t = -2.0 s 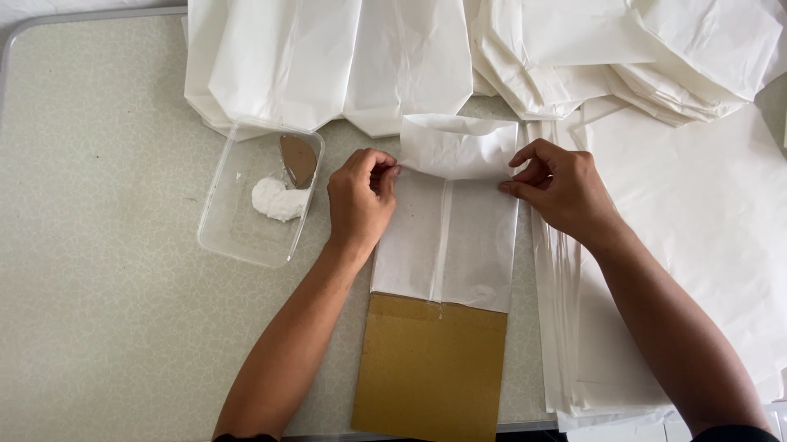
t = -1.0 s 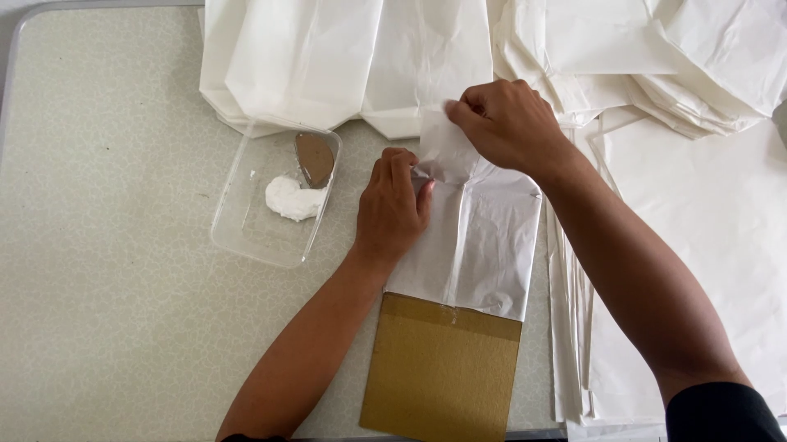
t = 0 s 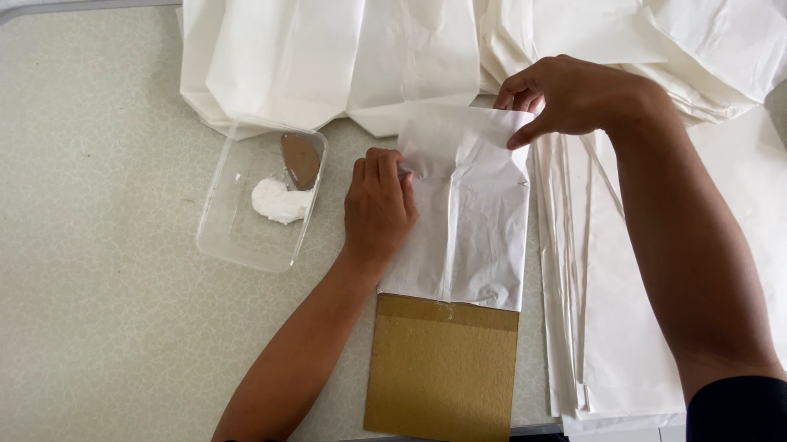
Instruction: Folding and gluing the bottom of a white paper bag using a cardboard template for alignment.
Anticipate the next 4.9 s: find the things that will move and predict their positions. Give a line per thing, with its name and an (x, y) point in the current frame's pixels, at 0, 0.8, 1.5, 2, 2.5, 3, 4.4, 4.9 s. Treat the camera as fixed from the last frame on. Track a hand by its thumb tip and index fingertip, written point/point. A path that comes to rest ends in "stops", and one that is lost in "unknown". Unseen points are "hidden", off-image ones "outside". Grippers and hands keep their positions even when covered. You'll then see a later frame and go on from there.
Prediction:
white paper bag with unfinished bottom: (455, 211) (458, 212) (458, 218) (459, 220) (458, 218) (461, 216) (467, 230) (468, 230)
left hand: (404, 176)/(399, 162) (453, 213)/(441, 218) (477, 266)/(473, 239) (473, 260)/(471, 241) (445, 224)/(439, 186) (445, 222)/(433, 195) (444, 242)/(457, 221) (446, 241)/(455, 226)
right hand: (514, 148)/(500, 120) (438, 94)/(459, 105) (415, 138)/(473, 177) (416, 210)/(462, 208) (430, 244)/(454, 215) (491, 213)/(500, 189) (481, 133)/(472, 123) (482, 122)/(465, 134)

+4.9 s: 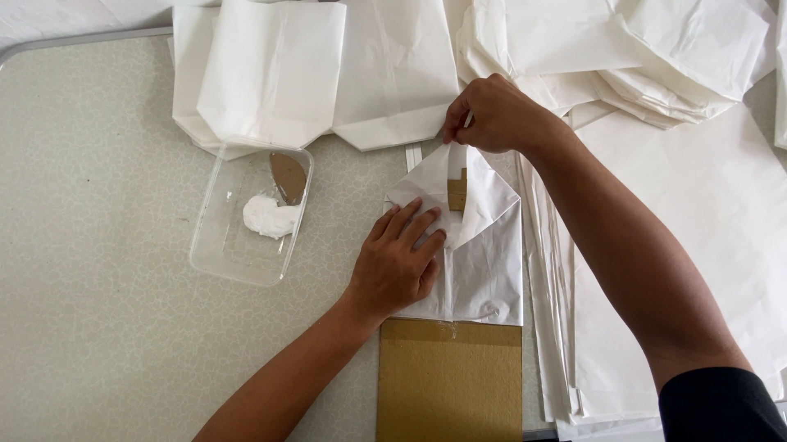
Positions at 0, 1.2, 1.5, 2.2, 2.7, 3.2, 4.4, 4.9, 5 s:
white paper bag with unfinished bottom: (454, 238) (451, 234) (451, 234) (454, 240) (458, 252) stops
left hand: (432, 250)/(441, 234) (437, 239)/(437, 236) (440, 245)/(440, 240) (438, 230)/(443, 205) (447, 249)/(441, 188) (441, 260)/(445, 192) (443, 261)/(459, 203) (451, 261)/(460, 202) (452, 260)/(459, 202)
right hand: (464, 132)/(448, 145) (446, 245)/(455, 241) (456, 244)/(458, 242) (470, 257)/(458, 259) (460, 214)/(460, 168) (459, 207)/(444, 174) (442, 272)/(449, 157) (445, 291)/(444, 166) (446, 299)/(443, 166)

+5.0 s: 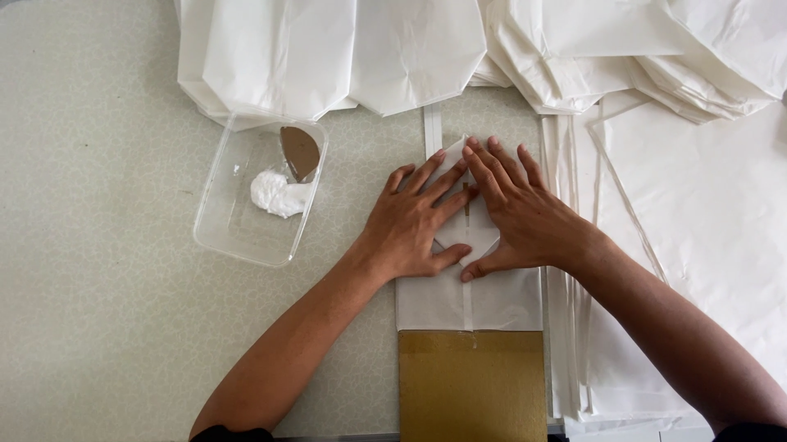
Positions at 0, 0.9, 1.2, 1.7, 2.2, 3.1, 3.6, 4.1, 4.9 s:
small brown cardboard glue spreader: (300, 151) (269, 132) (263, 160) (263, 145) (431, 60) (488, 114) (481, 110) (469, 131) (506, 112)
right hand: (458, 288)/(464, 149) (287, 144)/(294, 138) (285, 156)/(283, 176) (280, 144)/(286, 164) (445, 67)/(445, 54) (499, 121)/(511, 111) (491, 119)/(499, 111) (482, 142)/(488, 131) (515, 116)/(515, 102)

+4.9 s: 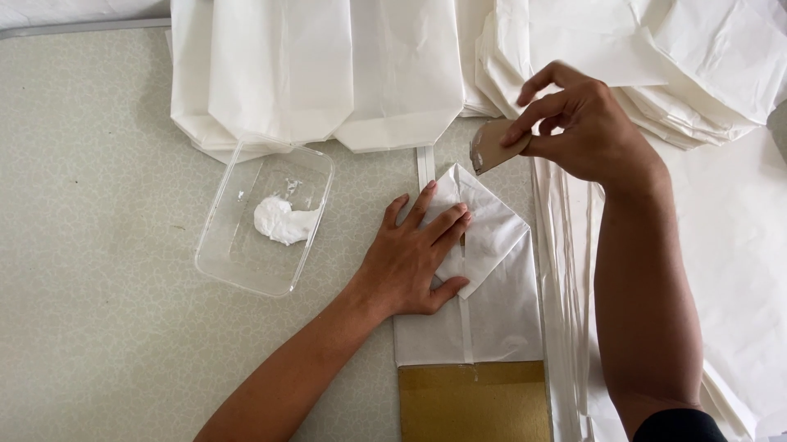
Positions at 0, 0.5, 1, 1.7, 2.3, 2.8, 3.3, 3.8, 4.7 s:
small brown cardboard glue spreader: (497, 145) (480, 155) (474, 161) (469, 133) (459, 160) (457, 145) (457, 156) (470, 130) (299, 171)
finished white paper bag: (405, 74) (405, 74) (405, 74) (396, 81) (391, 94) stops
left hand: (468, 281)/(467, 215) (472, 280)/(471, 224) (468, 281)/(469, 238) (469, 279)/(469, 238) (468, 280)/(469, 240) (469, 280)/(468, 241) (468, 280)/(468, 241) (469, 279)/(469, 238) (436, 251)/(470, 230)
right hand: (506, 149)/(506, 136) (500, 152)/(490, 126) (490, 177)/(490, 157) (484, 141)/(485, 141) (477, 160)/(472, 155) (467, 149)/(468, 140) (467, 159)/(463, 153) (489, 135)/(489, 120) (475, 165)/(460, 129)

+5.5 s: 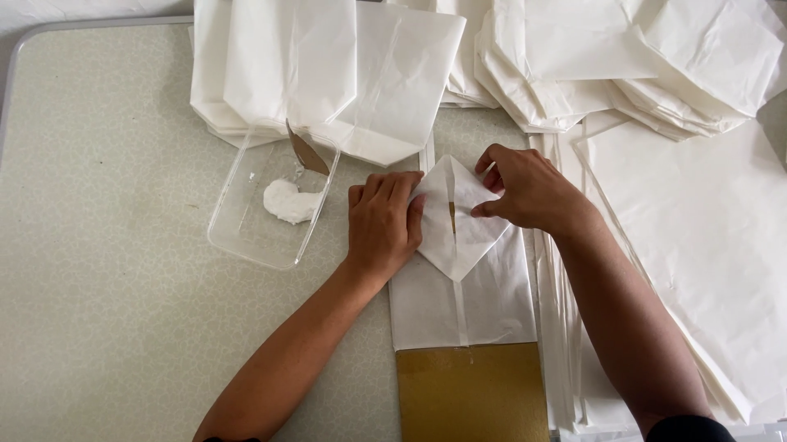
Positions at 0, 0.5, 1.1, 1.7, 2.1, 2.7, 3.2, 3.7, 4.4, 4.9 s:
white paper bag with unfinished bottom: (459, 258) (459, 266) (459, 268) (459, 272) (456, 254) (456, 254) (455, 249) (453, 257) (458, 239) (459, 237)
gold cardboard template: (470, 371) (470, 376) (468, 378) (467, 384) (469, 368) (468, 366) (467, 360) (466, 363) (469, 348) (466, 344)
left hand: (419, 197)/(420, 179) (438, 222)/(417, 187) (437, 218)/(417, 190) (441, 216)/(424, 195) (426, 201)/(406, 179) (422, 204)/(436, 170) (415, 196)/(417, 165) (423, 192)/(426, 179) (430, 237)/(430, 223) (437, 240)/(435, 223)
right hand: (477, 217)/(481, 176) (473, 230)/(475, 177) (475, 233)/(475, 178) (475, 238)/(475, 173) (463, 212)/(477, 178) (467, 195)/(474, 160) (475, 189)/(482, 176) (467, 193)/(470, 180) (486, 167)/(497, 161) (492, 255)/(474, 211)

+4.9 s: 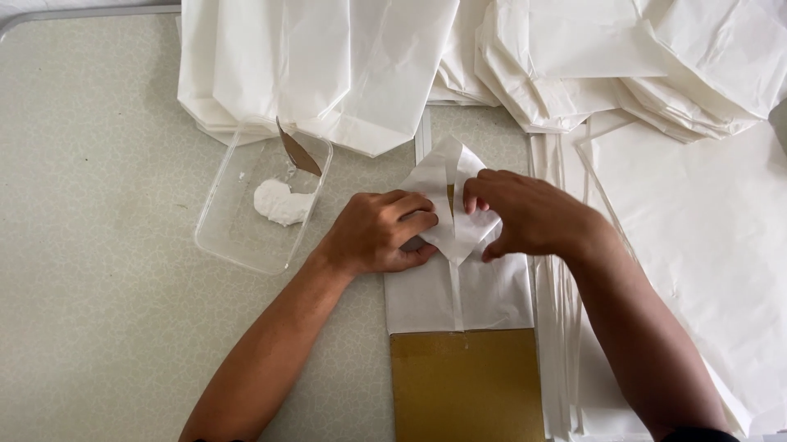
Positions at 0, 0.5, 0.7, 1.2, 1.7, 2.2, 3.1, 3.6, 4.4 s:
left hand: (433, 244)/(431, 226) (437, 232)/(432, 229) (438, 234)/(430, 237) (433, 212)/(423, 217) (436, 213)/(435, 213) (437, 214)/(434, 212) (443, 216)/(441, 219) (441, 216)/(438, 214) (441, 215)/(440, 212)
right hand: (490, 260)/(472, 214) (479, 227)/(475, 231) (475, 227)/(474, 230) (467, 209)/(468, 202) (455, 206)/(461, 202) (461, 201)/(457, 206) (452, 194)/(452, 198) (476, 171)/(477, 154) (476, 180)/(465, 184)

